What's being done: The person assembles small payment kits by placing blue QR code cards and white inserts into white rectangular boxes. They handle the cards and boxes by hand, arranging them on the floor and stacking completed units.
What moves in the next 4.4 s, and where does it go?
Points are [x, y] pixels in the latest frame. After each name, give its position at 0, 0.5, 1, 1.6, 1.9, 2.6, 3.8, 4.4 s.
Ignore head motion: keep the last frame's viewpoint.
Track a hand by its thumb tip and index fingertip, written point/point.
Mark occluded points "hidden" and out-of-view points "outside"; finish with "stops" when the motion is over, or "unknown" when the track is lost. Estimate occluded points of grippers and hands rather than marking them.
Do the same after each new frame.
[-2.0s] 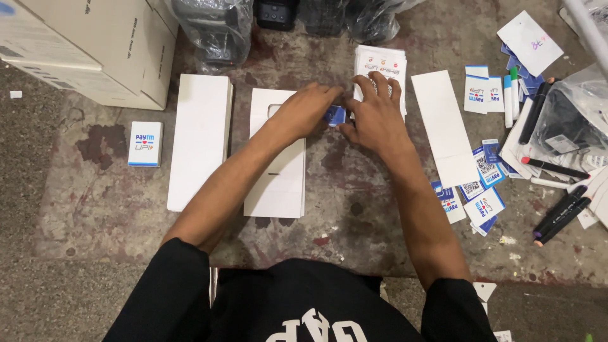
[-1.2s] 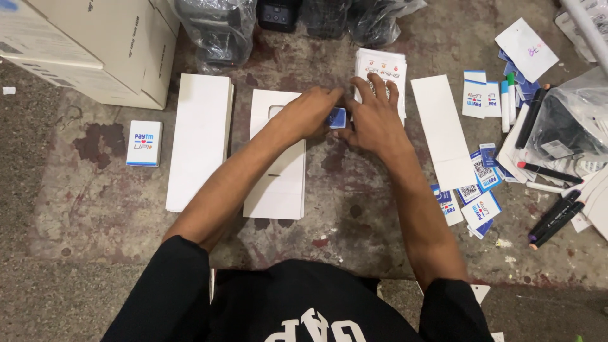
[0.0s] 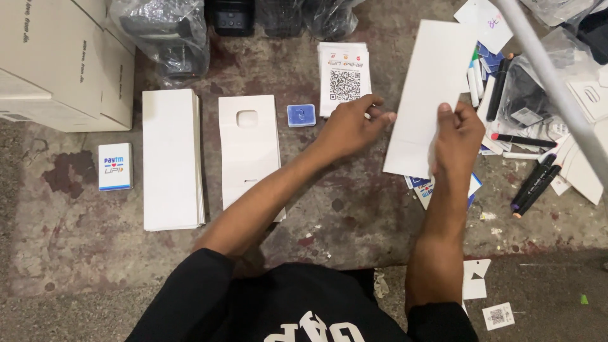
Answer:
long flat white cardboard sleeve: [429, 99] [302, 95] [175, 140] [172, 153] [173, 153] [176, 152] [168, 155] [168, 155]
bunch of white Paytm UPI cards: [439, 76] [439, 76] [439, 76] [439, 76] [439, 76] [439, 76] [439, 76] [459, 64]
left hand: [390, 118]/[380, 102] [277, 106]/[279, 92] [140, 152]/[127, 137] [131, 162]/[121, 150] [132, 161]/[121, 150] [130, 163]/[120, 152] [248, 110]/[236, 89] [423, 94]/[423, 80]
right hand: [443, 105]/[440, 105] [319, 106]/[313, 106] [188, 146]/[191, 116] [177, 153]/[184, 121] [177, 157]/[184, 121] [176, 159]/[184, 121] [255, 119]/[261, 92] [442, 82]/[459, 74]

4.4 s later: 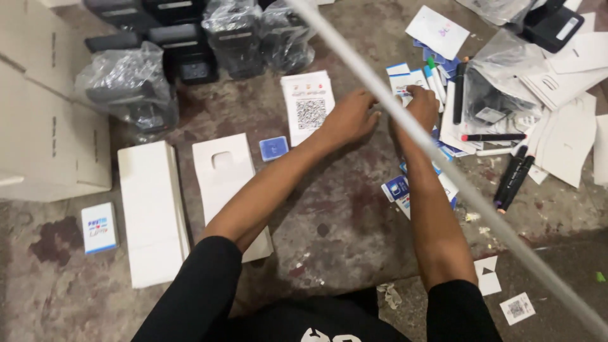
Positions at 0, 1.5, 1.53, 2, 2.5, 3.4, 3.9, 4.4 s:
bunch of white Paytm UPI cards: [406, 84] [403, 86] [403, 86] [400, 89] [378, 85] [216, 105] [217, 106] [173, 126]
left hand: [378, 116]/[376, 103] [387, 88]/[395, 72] [387, 88]/[395, 73] [384, 90]/[389, 78] [357, 88]/[360, 83] [197, 112]/[196, 102] [193, 112]/[196, 104] [147, 141]/[136, 124]
right hand: [396, 101]/[410, 90] [398, 92]/[401, 83] [398, 92]/[401, 83] [396, 91]/[398, 86] [371, 88]/[376, 78] [222, 107]/[224, 100] [226, 108]/[223, 100] [179, 135]/[173, 118]

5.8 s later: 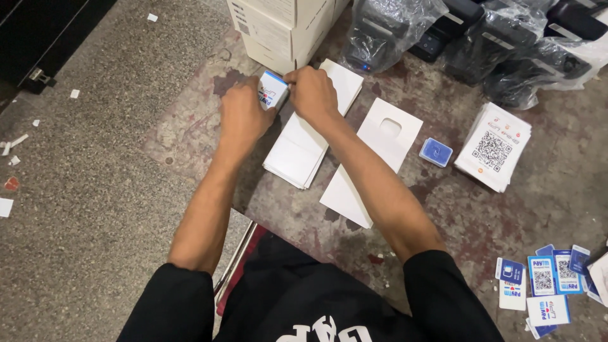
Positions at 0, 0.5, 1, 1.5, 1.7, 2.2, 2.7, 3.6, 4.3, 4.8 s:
bunch of white Paytm UPI cards: [271, 91] [272, 94] [273, 96] [266, 107] stops
bunch of small blue SIM-style cards: outside outside outside outside outside outside outside hidden outside [549, 152]
white paper with pink writing: outside outside outside outside outside outside outside [559, 108] stops
left hand: [271, 108]/[259, 89] [273, 112]/[258, 92] [274, 114]/[256, 87] [358, 93]/[354, 63] [422, 103]/[422, 76] [562, 171]/[569, 148] [599, 212]/outside [601, 192]/outside outside outside
right hand: [293, 88]/[285, 80] [300, 94]/[285, 81] [306, 86]/[294, 76] [364, 73]/[361, 63] [435, 85]/[436, 77] [591, 164]/[594, 156] outside outside outside outside

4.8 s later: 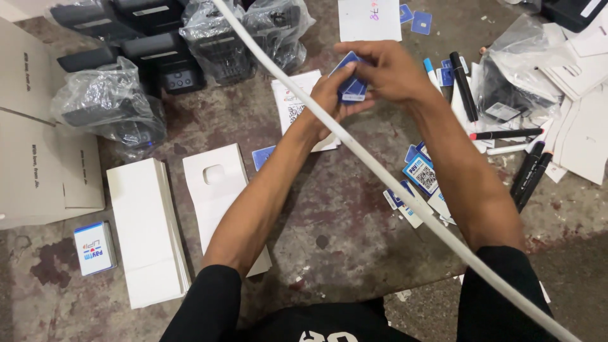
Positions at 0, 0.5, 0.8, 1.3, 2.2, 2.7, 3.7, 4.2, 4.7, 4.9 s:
bunch of small blue SIM-style cards: [351, 78] [343, 80] [337, 81] [328, 81] [314, 80] [317, 86] [293, 162] [286, 182] [240, 147] [226, 127]
left hand: [348, 66]/[363, 69] [342, 79]/[348, 60] [340, 92]/[348, 56] [333, 81]/[338, 68] [321, 72]/[326, 63] [322, 81]/[328, 73] [298, 156]/[313, 144] [292, 178]/[293, 156] [230, 149]/[232, 139] [217, 127]/[218, 118]
right hand: [351, 70]/[339, 52] [411, 28]/[420, 20] [368, 34]/[375, 23] [406, 27]/[414, 20] [372, 30]/[375, 8] [370, 36]/[377, 38] [300, 148]/[296, 142] [298, 180]/[291, 169] [254, 136]/[254, 124] [239, 117]/[236, 107]

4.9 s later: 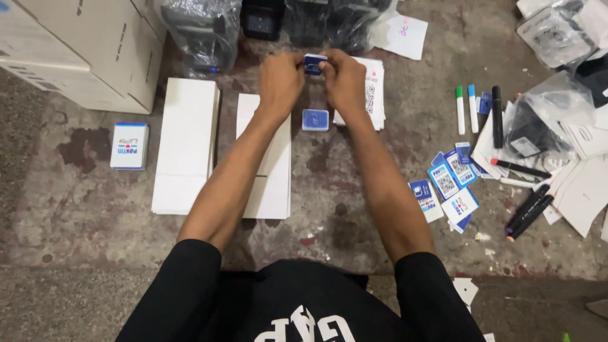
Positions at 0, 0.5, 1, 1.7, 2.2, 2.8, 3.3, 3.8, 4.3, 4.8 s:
bunch of small blue SIM-style cards: [314, 65] [302, 72] [299, 77] [301, 74] [311, 75] [324, 106] [323, 116] stops
left hand: [302, 65]/[304, 58] [286, 70]/[290, 69] [283, 73]/[287, 72] [288, 68]/[291, 67] [301, 80]/[301, 68] [320, 116]/[315, 101] [312, 126]/[314, 107] [309, 128]/[307, 112] stops
right hand: [324, 62]/[323, 53] [311, 72]/[306, 59] [315, 77]/[301, 60] [316, 74]/[300, 58] [321, 82]/[317, 69] [344, 106]/[350, 80] [332, 130]/[330, 104] [334, 132]/[328, 109] stops

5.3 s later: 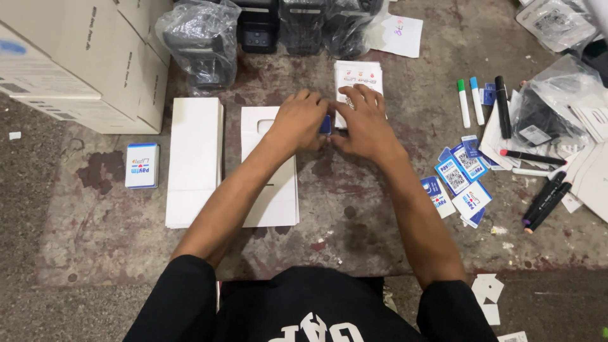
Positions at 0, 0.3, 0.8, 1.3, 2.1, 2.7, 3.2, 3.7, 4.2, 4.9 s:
white Paytm UPI card: [438, 201] [438, 199] [437, 194] [469, 191] [407, 166] [416, 165] [433, 146] hidden hidden hidden
blue Paytm QR code card: [453, 177] [453, 177] [453, 177] [453, 177] [455, 187] [463, 178] [444, 153] [431, 145] [422, 138] [379, 130]
blue Paytm QR code card: [470, 162] [470, 162] [470, 162] [470, 162] [470, 162] [470, 162] [470, 162] [470, 160] [450, 154] [382, 130]
left hand: [323, 139]/[324, 106] [366, 143]/[368, 112] [411, 188]/[413, 168] [415, 177]/[414, 173] [407, 165]/[408, 164] [417, 163]/[422, 156] [441, 162]/[440, 149] [430, 162]/[442, 155] [436, 147]/[438, 142] [397, 151]/[371, 111]
right hand: [334, 139]/[331, 103] [375, 141]/[382, 115] [424, 201]/[451, 187] [475, 188]/[483, 187] [456, 194]/[464, 179] [459, 180]/[471, 174] [450, 164]/[446, 166] [469, 171]/[495, 154] [462, 158]/[460, 164] [383, 159]/[382, 137]

